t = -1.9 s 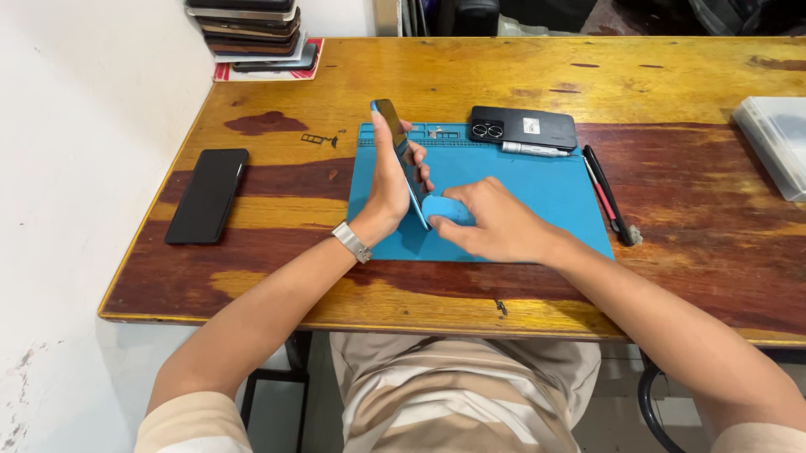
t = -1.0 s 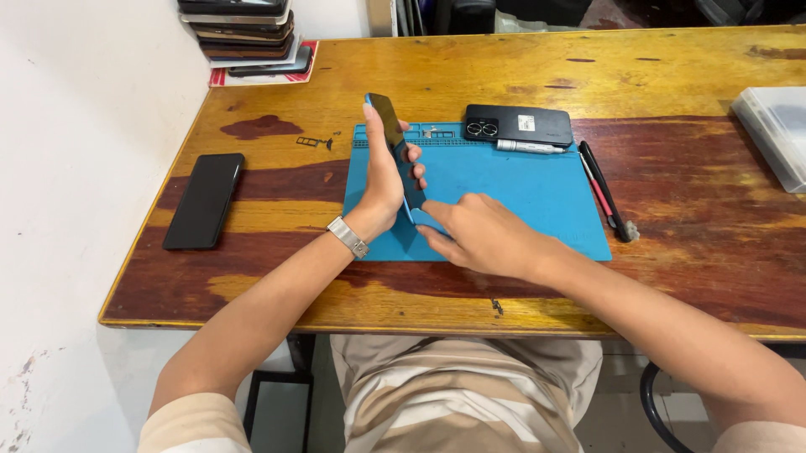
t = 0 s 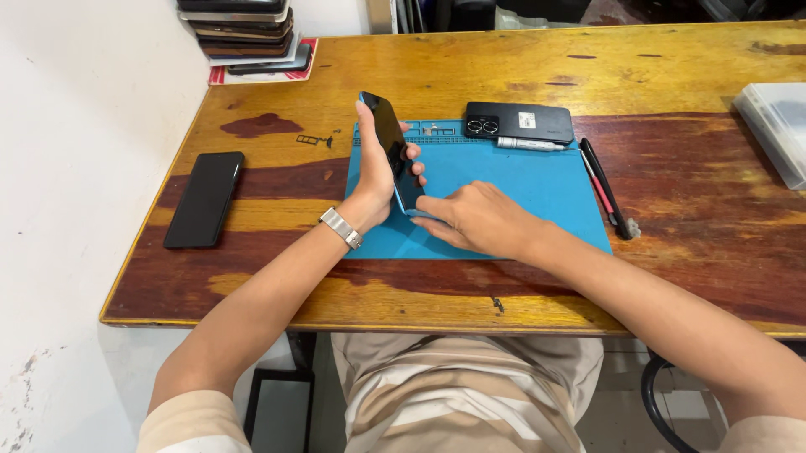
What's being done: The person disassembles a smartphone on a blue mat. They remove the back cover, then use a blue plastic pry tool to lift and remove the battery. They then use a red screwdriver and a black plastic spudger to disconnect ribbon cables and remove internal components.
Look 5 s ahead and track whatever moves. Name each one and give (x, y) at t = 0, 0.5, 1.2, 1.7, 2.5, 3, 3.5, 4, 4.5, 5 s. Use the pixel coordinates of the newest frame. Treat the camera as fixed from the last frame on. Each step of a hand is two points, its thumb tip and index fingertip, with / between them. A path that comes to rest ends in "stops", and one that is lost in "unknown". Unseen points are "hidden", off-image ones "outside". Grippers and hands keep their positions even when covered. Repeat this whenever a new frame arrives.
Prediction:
smartphone body with battery: (390, 151) (396, 156) (395, 158) (397, 155) (402, 152) (387, 151) (401, 159) (404, 171) stops
black and blue phone back cover: (384, 155) (387, 158) (383, 163) (391, 155) (397, 152) (376, 169) (420, 151) (422, 169) (428, 168) (434, 176)
blue plastic pry tool: (424, 215) (427, 217) (431, 215) (438, 201) (452, 205) (475, 191) (479, 199) stops
left hand: (355, 104)/(405, 131) (365, 102)/(403, 134) (356, 105)/(408, 136) (376, 110)/(395, 130) (425, 129)/(393, 124) (384, 107)/(399, 113) (401, 115)/(409, 125) (408, 130)/(406, 146) (419, 138)/(409, 146) (430, 149)/(419, 150)
right hand: (422, 229)/(433, 218) (429, 224)/(446, 212) (437, 216)/(450, 212) (448, 206)/(458, 202) (449, 209)/(458, 197) (479, 202)/(500, 183) (446, 198)/(439, 186) (436, 210)/(437, 203) (439, 205)/(442, 199) (441, 195)/(445, 192)

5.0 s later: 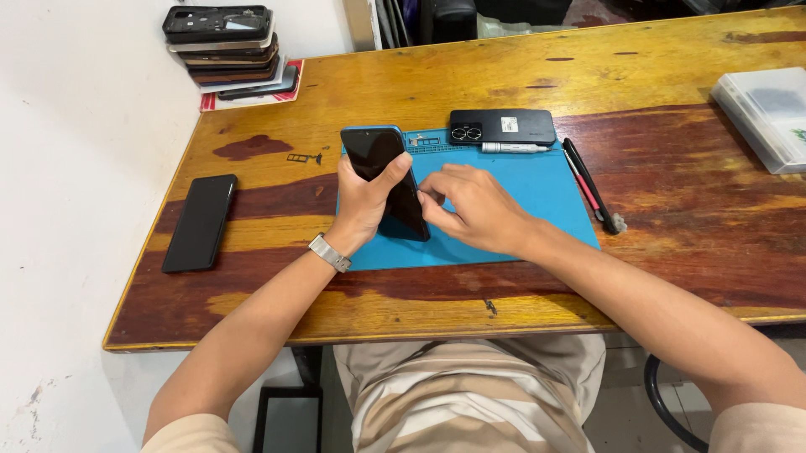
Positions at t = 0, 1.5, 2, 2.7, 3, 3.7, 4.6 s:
smartphone body with battery: (389, 184) (398, 193) (370, 174) (393, 168) (401, 180) (387, 183) (369, 173)
black and blue phone back cover: (414, 182) (403, 201) (356, 178) (389, 157) (410, 140) (452, 133) (432, 146)
left hand: (408, 157)/(398, 159) (424, 182)/(406, 156) (372, 134)/(363, 145) (414, 169)/(384, 130) (419, 180)/(407, 151) (364, 133)/(396, 141) (306, 127)/(365, 107)
right hand: (422, 201)/(427, 198) (429, 191)/(424, 179) (410, 240)/(392, 194) (436, 193)/(422, 168) (457, 143)/(450, 127) (500, 113)/(502, 112) (441, 216)/(451, 198)

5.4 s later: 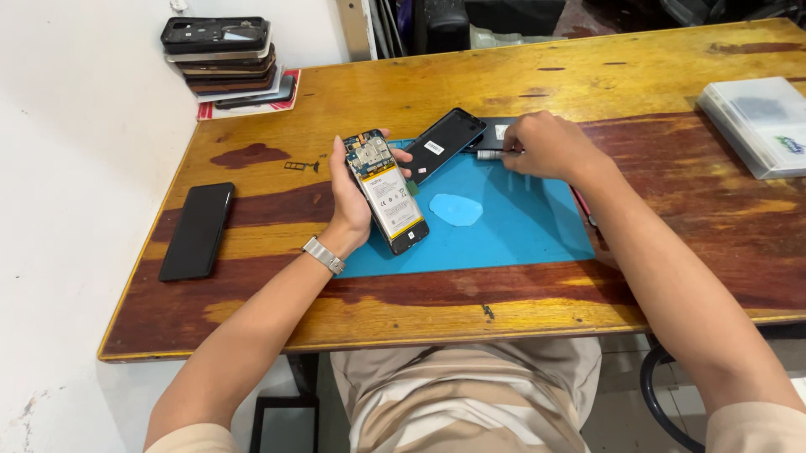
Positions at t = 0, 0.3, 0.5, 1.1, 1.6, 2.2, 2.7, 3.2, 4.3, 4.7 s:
smartphone body with battery: (385, 190) (385, 193) (385, 192) (423, 192) (431, 222) (437, 231) stops
blue plastic pry tool: (456, 209) (456, 209) (456, 209) hidden hidden hidden (483, 184) (481, 183) (446, 170) (444, 165)
left hand: (335, 138)/(390, 134) (327, 139)/(381, 137) (328, 140)/(380, 136) (381, 164)/(400, 148) (409, 248)/(404, 210) (411, 262)/(407, 212) (425, 209)/(420, 205) (434, 223)/(428, 211) (421, 174)/(415, 171) (419, 174)/(415, 166)
right hand: (511, 163)/(510, 152) (454, 209)/(467, 182) (459, 228)/(449, 198) (437, 245)/(435, 177) (458, 258)/(444, 203) (465, 261)/(446, 209) (478, 172)/(488, 164) (483, 198)/(494, 171) (456, 188)/(448, 166) (452, 177)/(447, 162)

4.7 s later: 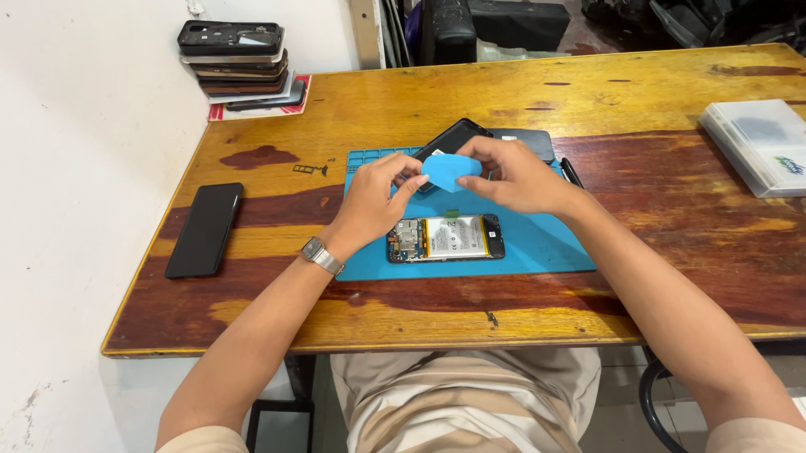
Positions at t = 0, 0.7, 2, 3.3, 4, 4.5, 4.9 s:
smartphone body with battery: (445, 238) (445, 238) (465, 242) stops
blue plastic pry tool: (451, 171) (450, 173) (418, 183) (431, 215) (430, 220) (428, 210) (432, 211)
left hand: (426, 179)/(422, 172) (430, 181)/(421, 176) (442, 206)/(421, 146) (436, 246)/(443, 202) (437, 225)/(436, 202) (441, 208)/(432, 192) (436, 191)/(428, 200)
right hand: (459, 183)/(454, 169) (454, 180)/(446, 157) (467, 272)/(459, 219) stops

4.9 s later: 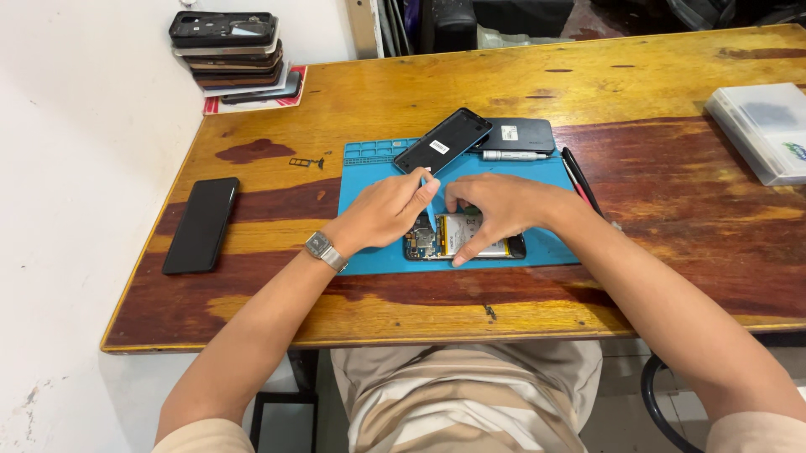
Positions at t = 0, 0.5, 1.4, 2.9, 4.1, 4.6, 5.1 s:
left hand: (433, 185)/(426, 194) (440, 188)/(441, 189) (428, 201)/(435, 197) (442, 200)/(443, 176) (440, 195)/(445, 178) (430, 194)/(440, 182) (430, 193)/(431, 187)

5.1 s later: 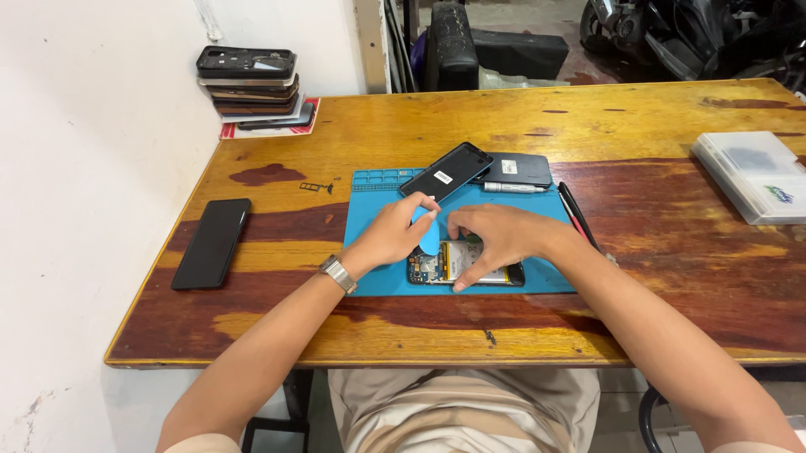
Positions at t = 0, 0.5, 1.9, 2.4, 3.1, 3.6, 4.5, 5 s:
blue plastic pry tool: (427, 232) (426, 227) (433, 223) (447, 223) (436, 233) (435, 235) (437, 224) (430, 235)
left hand: (435, 215)/(436, 210) (438, 214)/(436, 203) (446, 220)/(451, 218) (461, 222)/(459, 219) (441, 216)/(444, 211) (441, 218)/(446, 207) (446, 214)/(451, 211) (429, 216)/(432, 204)

